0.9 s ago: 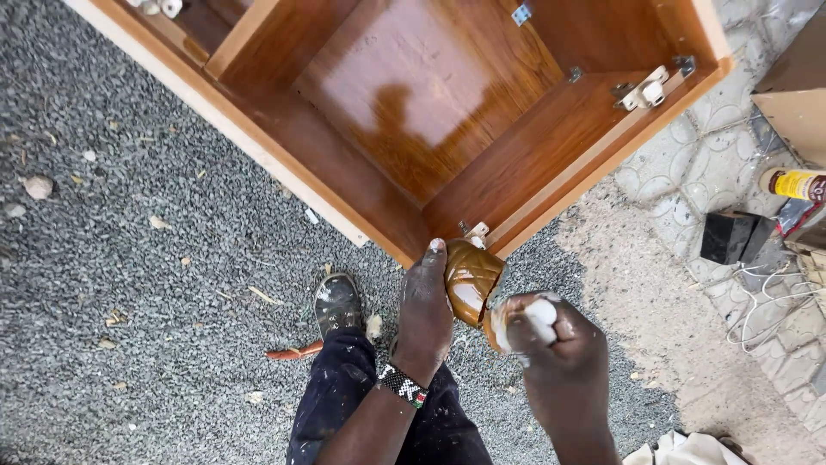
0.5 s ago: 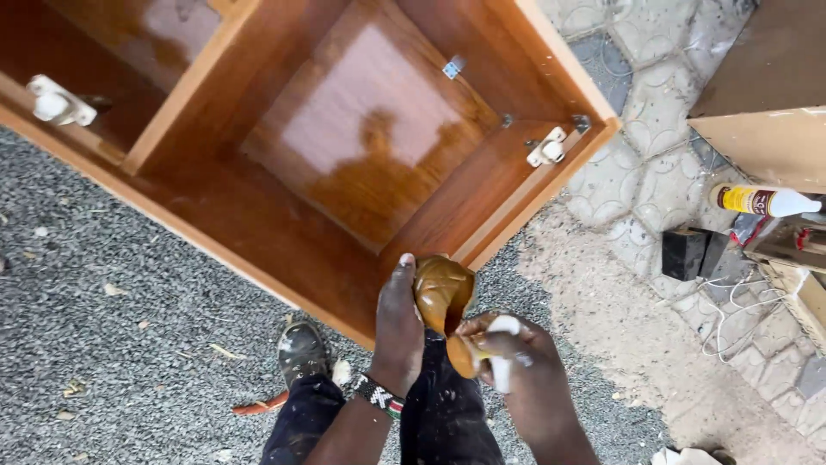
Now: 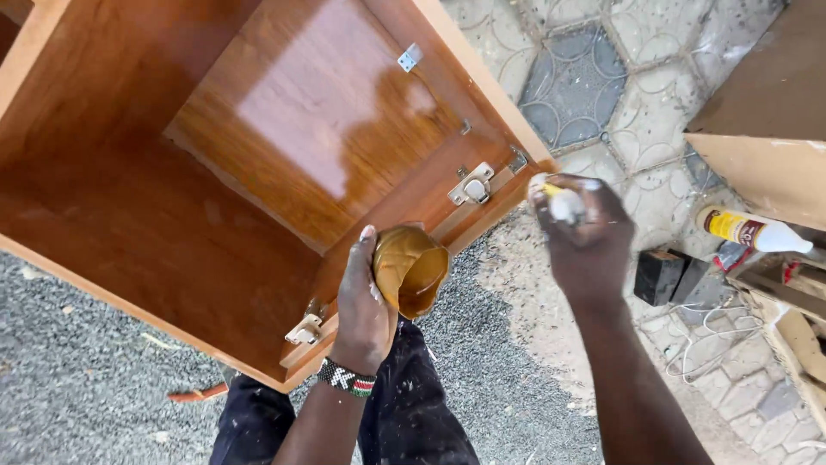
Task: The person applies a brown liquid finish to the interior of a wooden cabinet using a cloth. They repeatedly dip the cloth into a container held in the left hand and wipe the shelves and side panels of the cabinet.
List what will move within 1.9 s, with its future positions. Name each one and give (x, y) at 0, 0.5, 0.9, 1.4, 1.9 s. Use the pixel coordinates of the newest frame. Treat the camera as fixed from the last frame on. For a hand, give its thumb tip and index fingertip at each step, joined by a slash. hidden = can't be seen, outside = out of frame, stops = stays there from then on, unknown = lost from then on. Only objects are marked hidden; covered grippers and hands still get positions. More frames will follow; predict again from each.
brown-stained cut plastic container: (410, 270) (371, 261) (351, 271) (289, 334) (195, 391)
small white cloth stained brown: (558, 200) (564, 188) (539, 189) (331, 369) (288, 389)
left hand: (374, 235)/(407, 229) (334, 220)/(367, 216) (313, 232)/(350, 229) (254, 298)/(293, 292) (156, 358)/(190, 351)
right hand: (525, 212)/(540, 195) (543, 196)/(555, 180) (518, 207)/(532, 194) (338, 356)/(341, 348) (302, 387)/(305, 372)

